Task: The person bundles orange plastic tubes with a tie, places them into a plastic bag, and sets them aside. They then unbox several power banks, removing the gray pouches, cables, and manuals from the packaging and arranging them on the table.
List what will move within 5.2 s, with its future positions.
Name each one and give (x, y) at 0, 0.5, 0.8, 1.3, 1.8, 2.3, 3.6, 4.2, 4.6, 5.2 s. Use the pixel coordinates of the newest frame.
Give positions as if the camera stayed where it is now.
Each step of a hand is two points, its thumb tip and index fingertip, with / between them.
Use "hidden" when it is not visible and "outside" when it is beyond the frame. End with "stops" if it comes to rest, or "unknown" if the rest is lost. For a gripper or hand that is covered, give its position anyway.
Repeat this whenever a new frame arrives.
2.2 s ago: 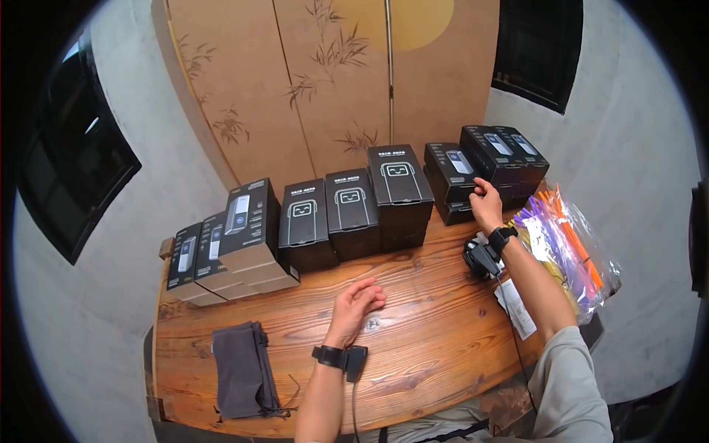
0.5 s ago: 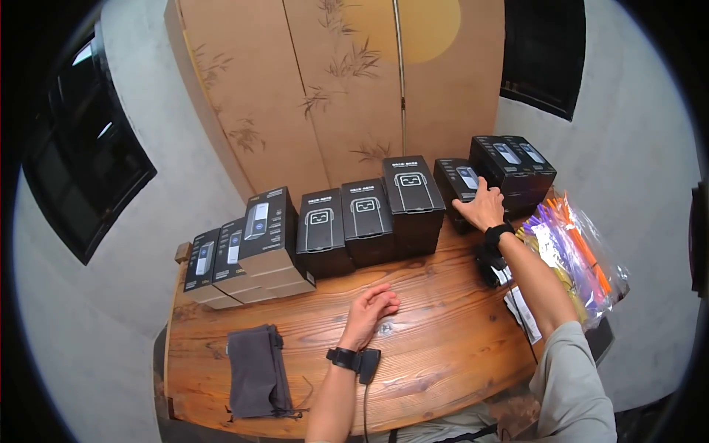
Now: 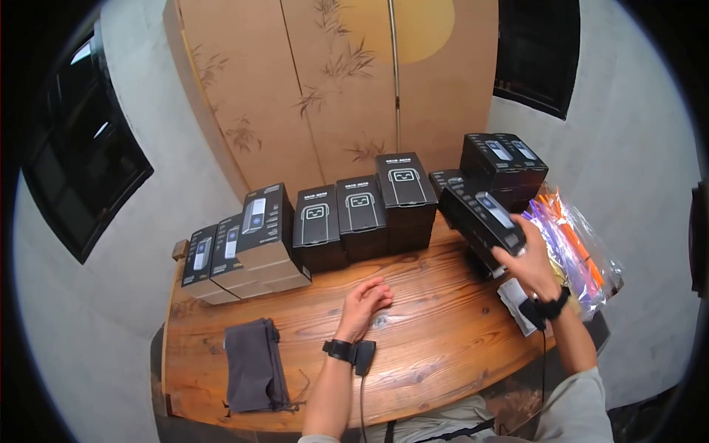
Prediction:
black printed box sleeve: (483, 221) (417, 307) (400, 300) (403, 297) (405, 299) (410, 304) (411, 306) (378, 303) (366, 311) (366, 324)
black inner box with hinged lid: hidden hidden hidden hidden hidden hidden hidden (466, 329) (477, 322) (430, 323)
left hand: (380, 287)/(383, 280) (351, 281)/(363, 276) (346, 287)/(353, 282) (360, 299)/(356, 288) (362, 301)/(360, 289) (360, 300)/(361, 302) (357, 295)/(359, 304) (330, 286)/(333, 298) (319, 286)/(324, 295) (325, 287)/(329, 293)
right hand: (498, 253)/(514, 219) (448, 342)/(452, 299) (433, 336)/(439, 285) (440, 332)/(451, 282) (441, 336)/(450, 284) (440, 339)/(447, 287) (446, 346)/(455, 295) (496, 367)/(505, 318) (503, 364)/(516, 315) (438, 361)/(444, 314)

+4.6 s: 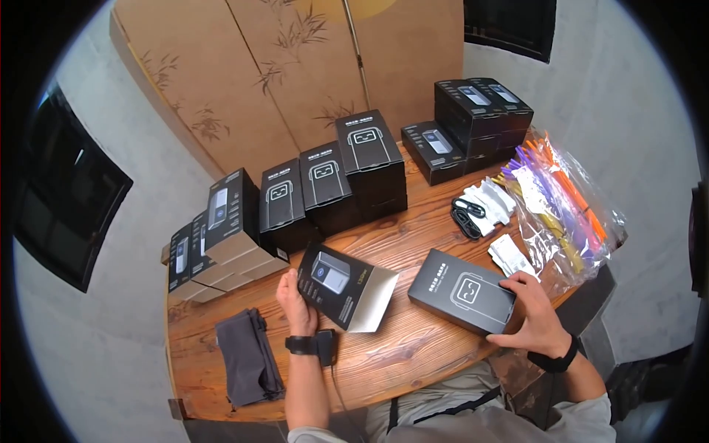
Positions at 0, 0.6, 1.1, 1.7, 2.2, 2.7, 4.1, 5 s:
black printed box sleeve: (343, 288) (343, 303) (352, 302) (377, 252) (246, 295) (174, 251) (190, 233) (190, 233)
black inner box with hinged lid: (463, 292) (404, 301) (395, 290) (395, 290) (397, 305) (408, 301) (394, 288) (390, 288)
left hand: (292, 269)/(298, 277) (296, 269)/(302, 275) (297, 270)/(305, 270) (379, 345)/(327, 284) (254, 345)/(206, 324) (169, 298)/(165, 284) (228, 289)/(213, 275) (373, 313)/(354, 251)
right hand: (496, 338)/(507, 283) (417, 343)/(419, 289) (413, 307)/(396, 276) (444, 277)/(431, 238) (413, 327)/(399, 292) (464, 285)/(458, 270) (450, 298)/(449, 271) (439, 302)/(440, 273)

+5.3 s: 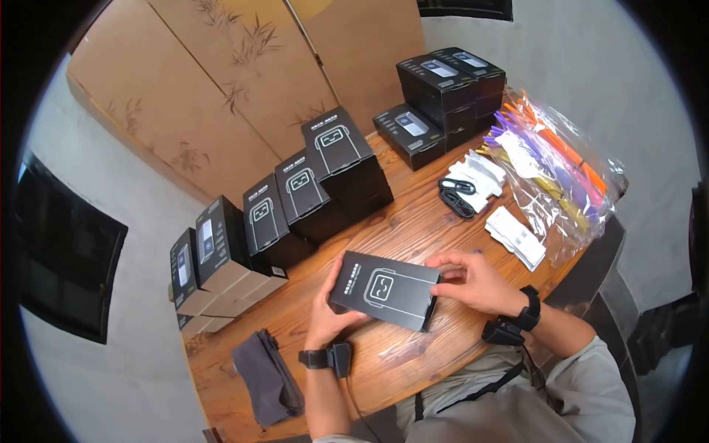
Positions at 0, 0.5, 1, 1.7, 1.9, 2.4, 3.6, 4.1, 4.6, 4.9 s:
black inner box with hinged lid: (383, 289) (389, 298) (389, 300) (380, 302) (378, 304) (378, 305) (377, 316) stops
gray drawstring pouch: hidden hidden (389, 301) (380, 292) (378, 297) (383, 300) (429, 249) (410, 279) (413, 270) (430, 252)
left hand: (369, 314)/(342, 257) (348, 287)/(343, 265) (338, 286)/(345, 284) (339, 288)/(347, 285) (339, 287)/(346, 284) (335, 286)/(346, 285) (326, 284)/(343, 286) stops
right hand: (434, 293)/(426, 266) (420, 317)/(410, 281) (437, 288)/(427, 267) (409, 313)/(401, 303) (404, 319)/(399, 302) (395, 306)/(392, 296) (453, 217)/(447, 203) (415, 280)/(400, 259) (409, 253)/(399, 235) (378, 316)/(362, 305)

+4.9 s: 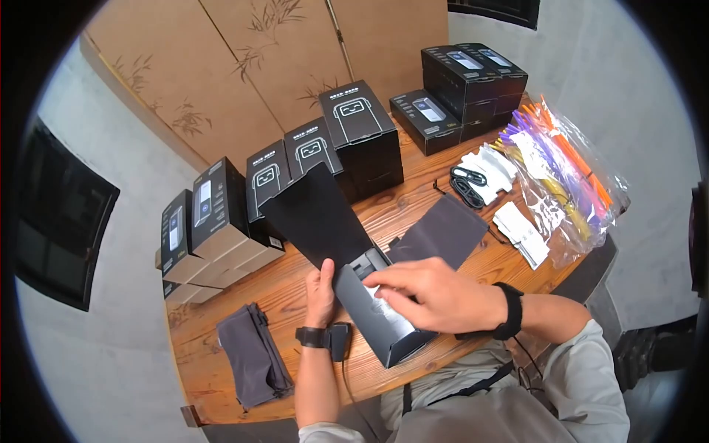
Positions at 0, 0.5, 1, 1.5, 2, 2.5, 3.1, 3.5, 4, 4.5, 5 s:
white wrapped accessory packet: (391, 315) (383, 324) (385, 333) (387, 333) stops
right hand: (392, 294)/(375, 281) (379, 297)/(358, 287) (372, 318)/(368, 318) (389, 315)/(379, 311) (368, 315)/(375, 308) stops

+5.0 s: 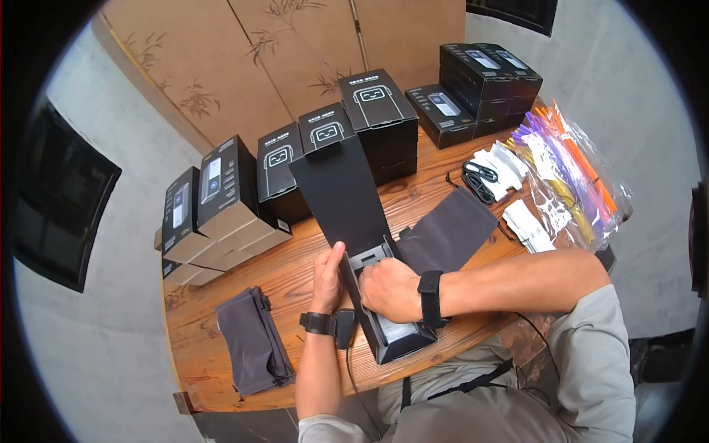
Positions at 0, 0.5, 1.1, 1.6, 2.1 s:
white wrapped accessory packet: (397, 327) (397, 327) (402, 338) (405, 348) (402, 357)
right hand: (380, 300)/(382, 296) (378, 303)/(384, 296) (384, 306)/(387, 301) (394, 348)/(415, 322) (425, 364)/(417, 348)

